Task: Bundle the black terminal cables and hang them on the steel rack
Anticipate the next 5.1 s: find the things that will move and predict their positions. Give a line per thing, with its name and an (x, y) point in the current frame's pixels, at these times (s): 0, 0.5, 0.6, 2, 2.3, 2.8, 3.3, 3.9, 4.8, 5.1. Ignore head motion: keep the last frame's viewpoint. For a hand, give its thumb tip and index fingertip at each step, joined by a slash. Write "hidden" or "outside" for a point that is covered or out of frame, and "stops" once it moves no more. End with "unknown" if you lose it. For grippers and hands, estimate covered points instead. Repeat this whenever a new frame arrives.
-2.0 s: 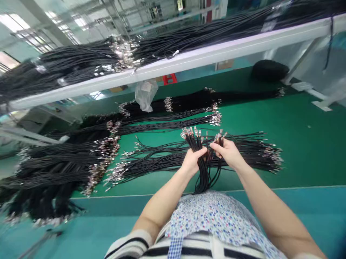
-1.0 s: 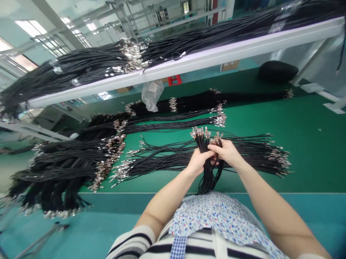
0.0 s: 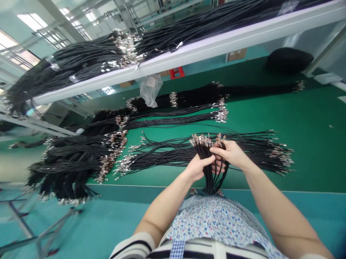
bundle of black terminal cables: (210, 173) (236, 181) (242, 184) (244, 185) (239, 187) (237, 184) (239, 186) (242, 184) (243, 182) (242, 179)
left hand: (216, 156)/(221, 157) (249, 165)/(250, 167) (253, 166)/(253, 168) (249, 161)/(250, 162) (240, 159)/(244, 162) (241, 165)/(249, 167) (229, 162)/(234, 157) (235, 163)/(240, 166) (240, 159)/(241, 162) (224, 148)/(223, 153)
right hand: (210, 148)/(213, 151) (240, 152)/(237, 156) (245, 154)/(245, 159) (246, 147)/(245, 151) (257, 141)/(254, 143) (232, 150)/(237, 152) (248, 141)/(251, 146) (230, 151)/(231, 151) (232, 145)/(233, 146) (236, 141)/(239, 144)

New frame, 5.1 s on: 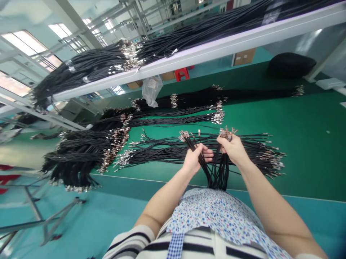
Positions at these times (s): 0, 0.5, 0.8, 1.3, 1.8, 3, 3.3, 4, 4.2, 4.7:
bundle of black terminal cables: (220, 173) (219, 172) (219, 173) (219, 173) (217, 173) (217, 171) (217, 171) (211, 172) stops
left hand: (205, 144)/(207, 149) (214, 151)/(214, 160) (214, 151)/(214, 160) (207, 144)/(213, 151) (212, 157)/(218, 162) (207, 145)/(209, 149) (199, 140)/(203, 144) (207, 153)/(210, 163) (203, 148)/(213, 158) (205, 151)/(205, 162)
right hand: (216, 138)/(220, 140) (208, 143)/(210, 137) (209, 142)/(210, 140) (215, 135)/(218, 142) (204, 145)/(212, 149) (206, 140)/(210, 142) (213, 136)/(216, 137) (199, 142)/(203, 142) (204, 139)/(208, 140) (202, 140)/(208, 139)

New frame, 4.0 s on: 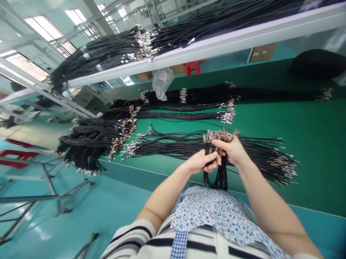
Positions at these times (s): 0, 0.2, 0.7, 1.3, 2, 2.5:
left hand: (219, 153)/(220, 164) (215, 148)/(224, 159) (217, 151)/(214, 163) (216, 149)/(219, 167) (223, 149)/(229, 161) (222, 151)/(229, 152)
right hand: (211, 141)/(215, 141) (216, 138)/(220, 140) (215, 139)/(220, 139) (212, 142)/(212, 139) (216, 144)/(220, 145) (221, 140)/(226, 140)

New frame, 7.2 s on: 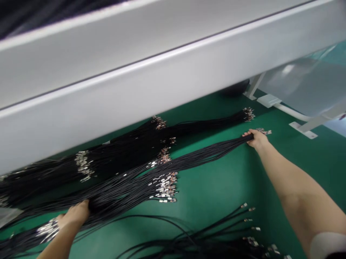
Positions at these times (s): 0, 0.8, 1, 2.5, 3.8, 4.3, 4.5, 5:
left hand: (85, 211)/(91, 205) (144, 250)/(149, 230) (181, 258)/(180, 227) outside unknown

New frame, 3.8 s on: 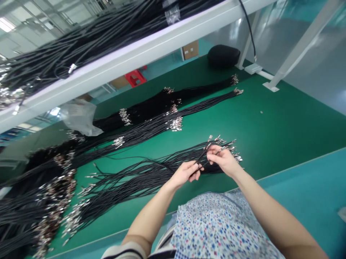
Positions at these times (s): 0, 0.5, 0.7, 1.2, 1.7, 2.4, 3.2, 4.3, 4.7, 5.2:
small bunch of black terminal cables: (199, 164) (200, 175) (201, 178) (204, 192) (203, 194) (207, 186) (204, 166) (184, 144) (193, 158) (192, 158)
left hand: (199, 164)/(203, 170) (196, 175)/(197, 183) (198, 179)/(197, 188) (209, 186)/(213, 190) (209, 184)/(211, 188) (213, 178)/(213, 184) (211, 161)/(212, 165) (190, 133)/(192, 137) (198, 149)/(200, 154) (198, 148)/(200, 154)
right hand: (207, 155)/(205, 151) (213, 162)/(217, 160) (213, 166)/(213, 159) (207, 176)/(206, 175) (212, 176)/(206, 165) (211, 164)/(206, 161) (207, 151)/(203, 153) (208, 138)/(206, 141) (204, 139)/(206, 140) (217, 142)/(215, 141)

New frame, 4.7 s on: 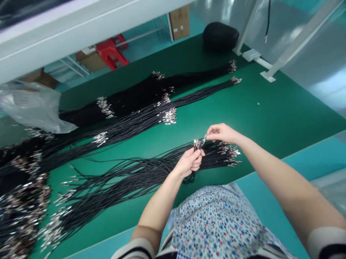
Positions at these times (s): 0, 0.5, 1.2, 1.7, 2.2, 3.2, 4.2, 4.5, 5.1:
small bunch of black terminal cables: (194, 158) (192, 156) (195, 151) (202, 157) (192, 153) (195, 156) (196, 143) (200, 140) (203, 151)
left hand: (201, 149)/(202, 153) (199, 146)/(200, 151) (200, 144)/(203, 148) (213, 149)/(209, 154) (196, 140)/(195, 146) (202, 144)/(199, 148) (205, 132)/(201, 137) (210, 130)/(209, 134) (211, 139)/(211, 136)
right hand: (206, 135)/(207, 136) (215, 136)/(213, 135) (206, 143)/(201, 140) (208, 148)/(202, 136) (223, 136)/(219, 135) (204, 140)/(200, 140) (228, 137)/(226, 140) (221, 136)/(221, 141) (211, 136)/(211, 138)

